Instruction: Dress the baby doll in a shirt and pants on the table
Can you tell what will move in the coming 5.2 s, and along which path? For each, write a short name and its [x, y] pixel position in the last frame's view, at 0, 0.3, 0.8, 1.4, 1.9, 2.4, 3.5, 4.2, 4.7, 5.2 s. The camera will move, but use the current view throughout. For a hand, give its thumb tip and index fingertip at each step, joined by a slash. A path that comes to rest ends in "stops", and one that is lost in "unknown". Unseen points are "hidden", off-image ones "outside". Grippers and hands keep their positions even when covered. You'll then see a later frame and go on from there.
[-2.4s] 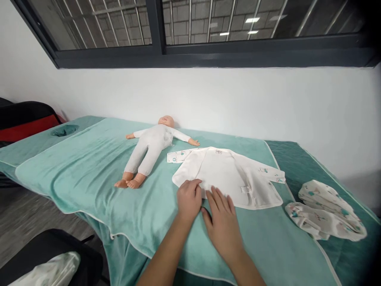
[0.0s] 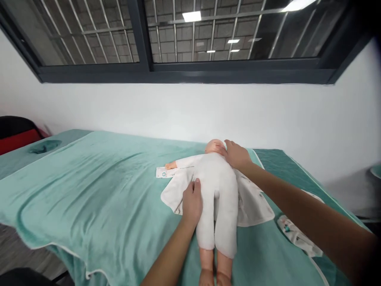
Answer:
baby doll: [215, 176] [216, 179] [221, 182] [226, 185] [222, 183] [220, 184] [213, 177] [217, 180] [214, 181] [213, 179]
white printed baby shirt: [245, 200] [181, 186] [192, 197] [194, 193] [193, 194] [195, 189] [195, 181] [204, 182] stops
left hand: [198, 179]/[202, 188] [192, 177]/[194, 181] [187, 171]/[187, 170] [175, 166]/[176, 167] [185, 169]/[186, 168] [179, 172]/[180, 169] [198, 155]/[198, 157] [191, 215]/[191, 200] [189, 211]/[193, 211] [205, 167]/[205, 160]
right hand: [219, 148]/[223, 146] [189, 166]/[189, 160] [188, 166]/[189, 162] [191, 167]/[198, 167] [190, 168]/[195, 167] [212, 159]/[210, 158] [228, 168]/[226, 162] [230, 172]/[229, 169] [227, 174]/[224, 168] [226, 175]/[223, 168]

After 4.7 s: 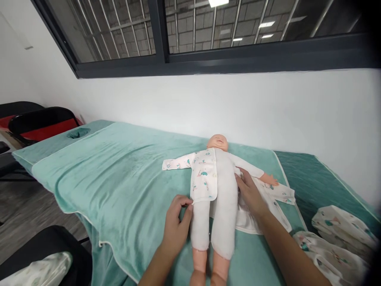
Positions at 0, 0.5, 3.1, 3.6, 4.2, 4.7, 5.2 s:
baby doll: [221, 180] [219, 177] [213, 171] [217, 181] [213, 181] stops
white printed baby shirt: [205, 178] [206, 180] [246, 186] [240, 184] [232, 175] [220, 171] [210, 171]
left hand: [189, 206]/[194, 206] [211, 164]/[213, 157] [251, 178]/[248, 170] [254, 152]/[246, 153] [232, 144]/[230, 148] [205, 153]/[206, 150] [189, 204]/[192, 193]
right hand: [235, 174]/[234, 167] [234, 174]/[232, 167] [284, 169]/[271, 164] [260, 180]/[251, 163] [258, 177]/[251, 165] [236, 195]/[233, 180] [228, 192]/[228, 178]

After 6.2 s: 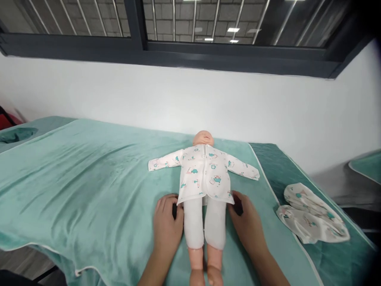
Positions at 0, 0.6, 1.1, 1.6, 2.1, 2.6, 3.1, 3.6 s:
left hand: [179, 204]/[181, 204] [179, 202]/[179, 200] [180, 200]/[179, 198] [178, 201]/[178, 198] [178, 204]/[179, 204] [177, 189]/[177, 184] [152, 165]/[153, 155] [157, 171]/[158, 160]
right hand: [230, 202]/[231, 192] [231, 205]/[230, 207] [236, 209]/[232, 183] [236, 206]/[230, 191] [240, 207]/[236, 208] [245, 201]/[243, 187] [248, 168]/[247, 165] [238, 170]/[236, 164]

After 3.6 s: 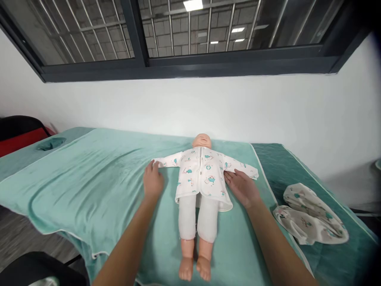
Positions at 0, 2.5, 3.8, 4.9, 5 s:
white printed baby shirt: [201, 171] [205, 164] [204, 163] [227, 171] [227, 171]
left hand: [159, 171]/[160, 162] [162, 169]/[161, 164] [185, 183]/[186, 176] [172, 189]/[174, 199] [176, 205]/[179, 208]
right hand: [233, 170]/[232, 165] [244, 176]/[254, 170] [227, 190]/[226, 181] [249, 205]/[250, 199] [274, 215]/[278, 203]

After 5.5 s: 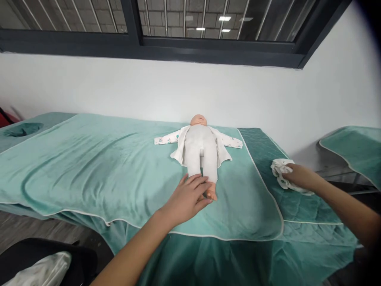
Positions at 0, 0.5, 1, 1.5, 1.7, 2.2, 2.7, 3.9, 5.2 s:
white printed baby pants: [285, 175] [228, 196] [214, 179] [226, 176] [226, 167] [236, 181] [237, 191] [215, 172] [210, 175]
left hand: [212, 201]/[216, 187] [212, 207]/[216, 167] [205, 146]/[206, 148] [213, 130]/[211, 123] [205, 119]/[196, 111] [238, 130]/[225, 133] [247, 135]/[230, 136] [217, 141]/[218, 139] [209, 146]/[215, 145]
right hand: [283, 166]/[288, 169] [232, 140]/[236, 139] [231, 165]/[228, 135] [227, 166]/[223, 170] [231, 149]/[228, 152] [244, 112]/[243, 112] [252, 120]/[246, 137] [226, 135]/[219, 137] [210, 166]/[199, 164]

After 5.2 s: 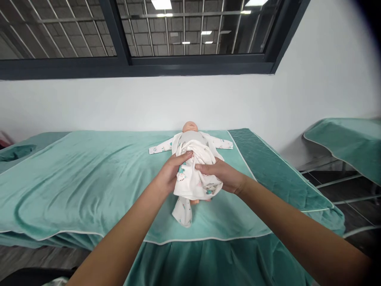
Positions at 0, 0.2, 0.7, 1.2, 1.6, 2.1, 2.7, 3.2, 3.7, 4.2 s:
baby doll: [190, 137] [190, 137] [190, 137] [190, 137] [190, 137] [190, 137] [193, 146] [193, 143] [193, 148] [193, 148]
white printed baby pants: [195, 176] [195, 181] [199, 177] [201, 201] [207, 203] [205, 195] [199, 177] [201, 176] [194, 175] [191, 172]
left hand: [194, 152]/[201, 150] [196, 167]/[204, 164] [193, 159]/[201, 155] [208, 186]/[209, 185] [205, 192]/[208, 191] [209, 191]/[213, 185] [197, 165]/[196, 165] [197, 156]/[201, 154] [189, 164]/[189, 159] [182, 162]/[186, 162]
right hand: [197, 169]/[188, 168] [200, 156]/[192, 161] [213, 148]/[195, 151] [210, 194]/[204, 190] [207, 192]/[204, 187] [211, 186]/[211, 179] [211, 172]/[209, 167] [212, 172]/[211, 168] [213, 168]/[213, 160] [194, 161]/[196, 161]

